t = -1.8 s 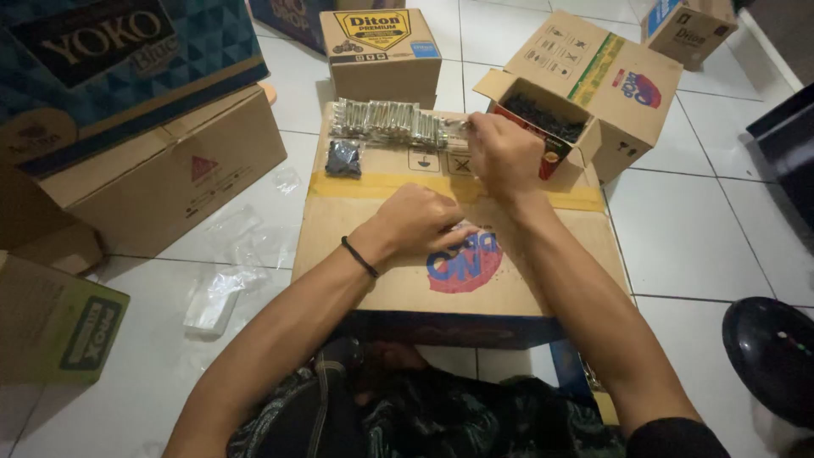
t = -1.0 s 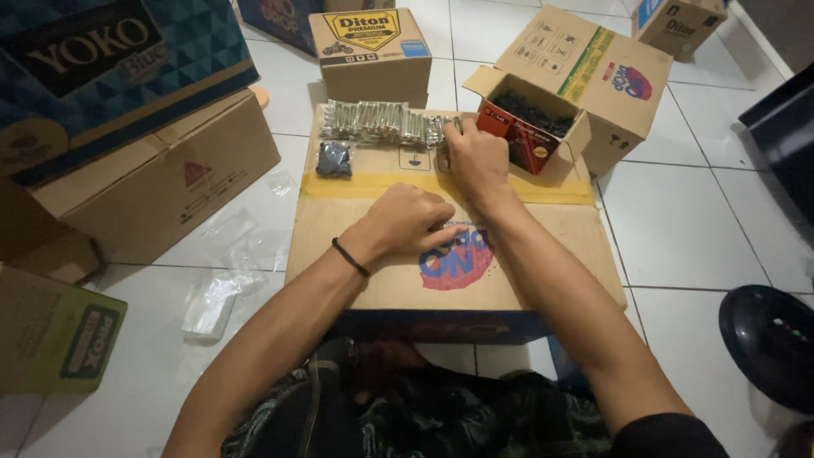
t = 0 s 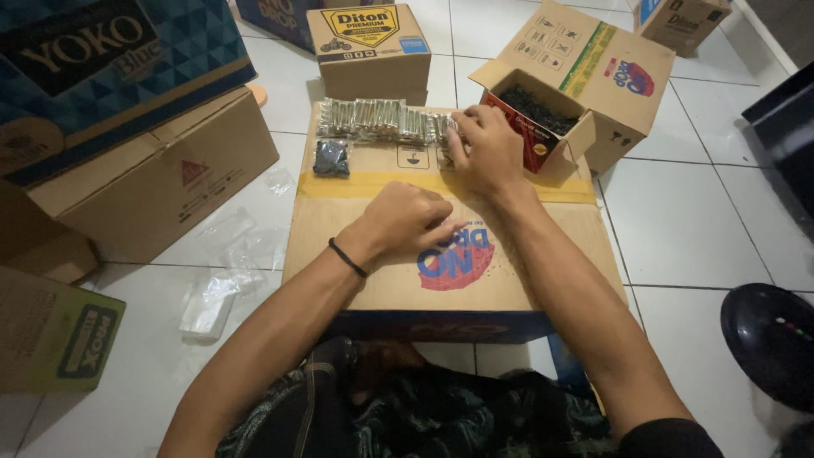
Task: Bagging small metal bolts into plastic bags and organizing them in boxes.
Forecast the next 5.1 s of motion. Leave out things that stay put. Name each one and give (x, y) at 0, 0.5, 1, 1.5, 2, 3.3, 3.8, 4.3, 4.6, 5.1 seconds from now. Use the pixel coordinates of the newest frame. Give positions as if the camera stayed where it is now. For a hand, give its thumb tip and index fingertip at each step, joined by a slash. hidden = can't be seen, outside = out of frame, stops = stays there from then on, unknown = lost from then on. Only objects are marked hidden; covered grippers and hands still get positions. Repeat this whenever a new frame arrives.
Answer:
clear plastic bag: hidden hidden hidden hidden hidden hidden (207, 353) (297, 284) (470, 252) (451, 131)
left hand: (463, 229)/(433, 228) (453, 200)/(428, 211) (406, 158)/(388, 184) (450, 205)/(422, 214) (452, 209)/(422, 217) (260, 376)/(225, 360) (223, 368)/(158, 363) (333, 284)/(279, 206) (442, 240)/(515, 186) (485, 138)/(480, 76)
right hand: (449, 132)/(453, 118) (483, 133)/(483, 118) (439, 154)/(436, 118) (450, 158)/(443, 136) (441, 145)/(437, 118) (586, 341)/(588, 346) (592, 344)/(594, 352) (665, 339)/(650, 335) (516, 242)/(511, 188) (446, 134)/(442, 122)

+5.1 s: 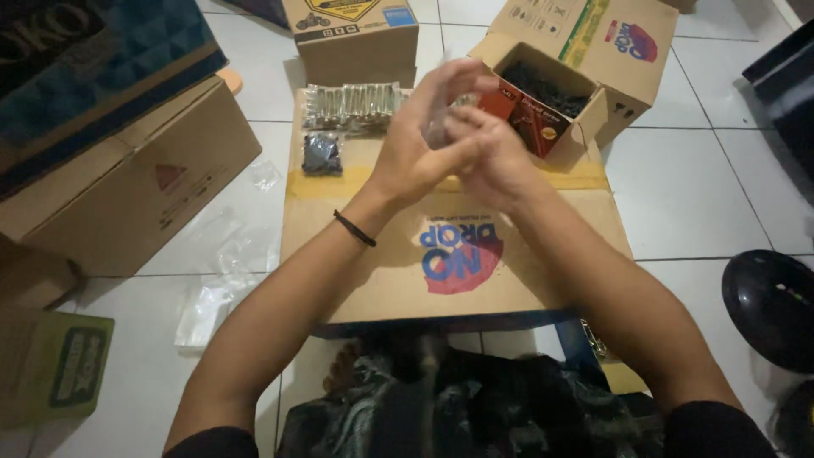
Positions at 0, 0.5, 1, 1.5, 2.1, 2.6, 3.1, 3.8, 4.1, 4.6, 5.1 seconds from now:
clear plastic bag: (448, 125) (443, 136) (440, 139) (432, 145) (431, 173) (445, 189) (445, 173) (444, 171) (442, 169) (461, 161) (450, 168)
left hand: (489, 136)/(480, 64) (430, 129)/(424, 114) (435, 144)/(422, 130) (436, 156)/(416, 138) (444, 173)/(437, 146) (445, 185)/(453, 149) (445, 189)/(438, 158) (446, 194)/(439, 162) (447, 184)/(434, 163) (448, 174)/(438, 159) (448, 169)/(436, 156)
right hand: (441, 126)/(434, 111) (460, 131)/(463, 118) (443, 150)/(448, 148) (440, 162)/(442, 162) (423, 189)/(419, 180) (435, 182)/(447, 196) (437, 166)/(463, 200) (437, 185)/(429, 183) (443, 183)/(437, 181) (482, 135)/(479, 141) (522, 84)/(531, 82)

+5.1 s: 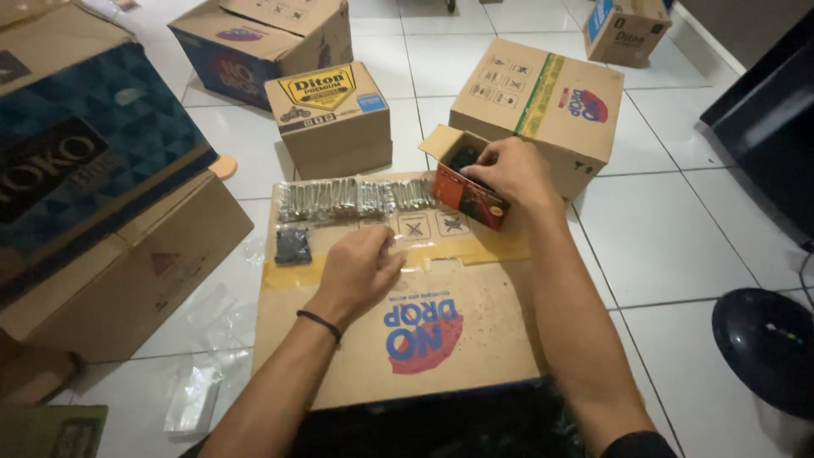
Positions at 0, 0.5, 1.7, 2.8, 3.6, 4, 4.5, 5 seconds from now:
clear plastic bag: (404, 253) (397, 246) (393, 231) (382, 229) (376, 223) (393, 228) (396, 230) (395, 216)
black screw: hidden hidden hidden hidden hidden (399, 212) (393, 246) (400, 234)
left hand: (403, 255)/(391, 244) (404, 260)/(390, 247) (399, 246)/(390, 227) (393, 246)/(385, 228) (384, 232)/(373, 215) (402, 249)/(391, 227) (393, 235)/(391, 206) (400, 236)/(405, 229)
right hand: (466, 172)/(476, 168) (476, 163)/(480, 160) (464, 175)/(469, 170) (484, 176)/(484, 165) (487, 160)/(492, 158) (401, 209)/(403, 203) (418, 204)/(411, 213) (414, 207)/(414, 216)

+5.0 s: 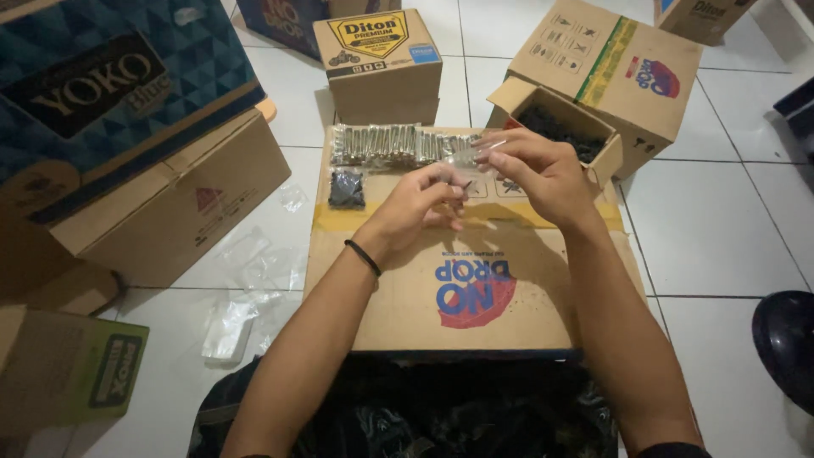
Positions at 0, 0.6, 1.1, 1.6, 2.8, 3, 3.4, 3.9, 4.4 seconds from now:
clear plastic bag: (463, 167) (468, 164) (461, 158) (458, 157) (465, 149) (466, 147) stops
black screw: (466, 186) (464, 191) (447, 173) hidden hidden hidden hidden hidden hidden
left hand: (463, 190)/(468, 183) (463, 196)/(462, 181) (446, 175)/(449, 163) (446, 176)/(449, 168) (445, 161)/(446, 151) stops
right hand: (490, 157)/(486, 167) (489, 157)/(478, 164) (491, 151)/(482, 163) (489, 152)/(479, 157) (569, 130)/(577, 133) (562, 137)/(572, 135) (567, 141)/(573, 142) (574, 143)/(578, 145) (578, 142)/(580, 144)

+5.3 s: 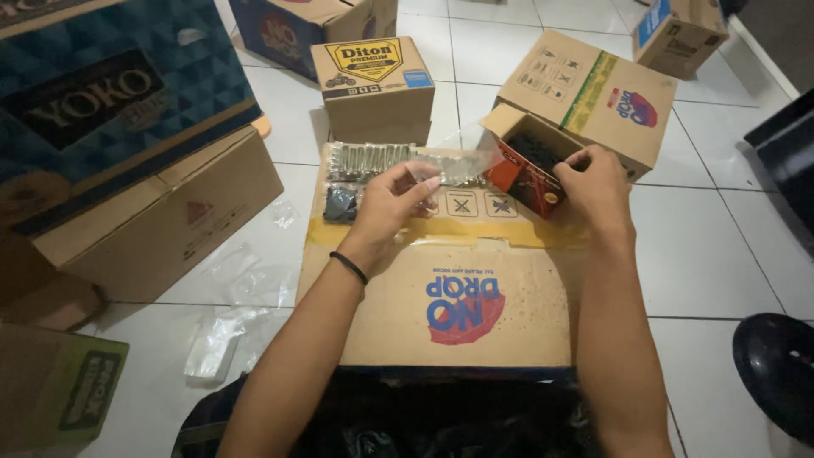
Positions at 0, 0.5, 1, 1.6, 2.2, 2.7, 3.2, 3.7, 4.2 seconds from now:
clear plastic bag: (454, 168) (455, 171) (465, 175) (463, 178) (458, 180) (461, 183) (460, 186) (454, 176) (455, 177)
black screw: hidden (560, 134) (505, 147) (456, 197) (440, 199) (446, 201) (451, 204) (441, 180) hidden
left hand: (439, 183)/(436, 170) (438, 185)/(437, 172) (446, 199)/(445, 183) (447, 200)/(444, 184) (450, 213)/(447, 184) (448, 207)/(442, 191) (448, 216)/(447, 198) (436, 185)/(435, 175) (444, 197)/(439, 184)
right hand: (562, 170)/(568, 168) (555, 138)/(571, 130) (503, 157)/(516, 149) (487, 176)/(487, 164) (483, 181)/(484, 168) (482, 181)/(483, 172) (481, 178)/(482, 168) (481, 181)/(487, 172) (479, 185)/(484, 178)

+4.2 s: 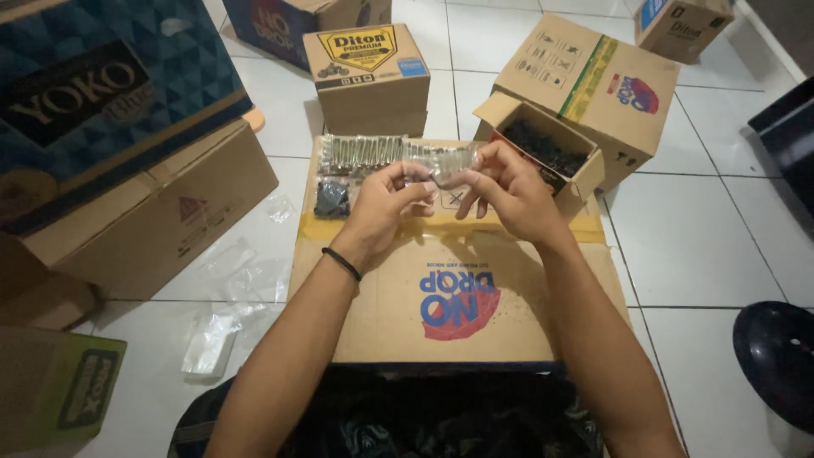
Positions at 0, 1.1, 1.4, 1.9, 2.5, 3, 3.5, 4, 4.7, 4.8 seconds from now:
black screw: hidden hidden hidden hidden (482, 146) (482, 155) (480, 156) (470, 165) (449, 190) (447, 193)
left hand: (434, 187)/(430, 174) (431, 181)/(418, 163) (423, 174)/(418, 161) (414, 171)/(420, 162) (432, 184)/(427, 157) (431, 184)/(427, 159) (428, 181)/(424, 157) (428, 182)/(423, 160) (440, 193)/(439, 179) (439, 193)/(438, 182)
right hand: (469, 174)/(474, 167) (561, 151)/(565, 147) (559, 157)/(564, 154) (565, 155)/(564, 155) (490, 148)/(493, 142) (488, 148)/(492, 145) (491, 146)/(495, 143) (476, 159)/(478, 153) (461, 183)/(457, 188) (462, 180)/(461, 191)

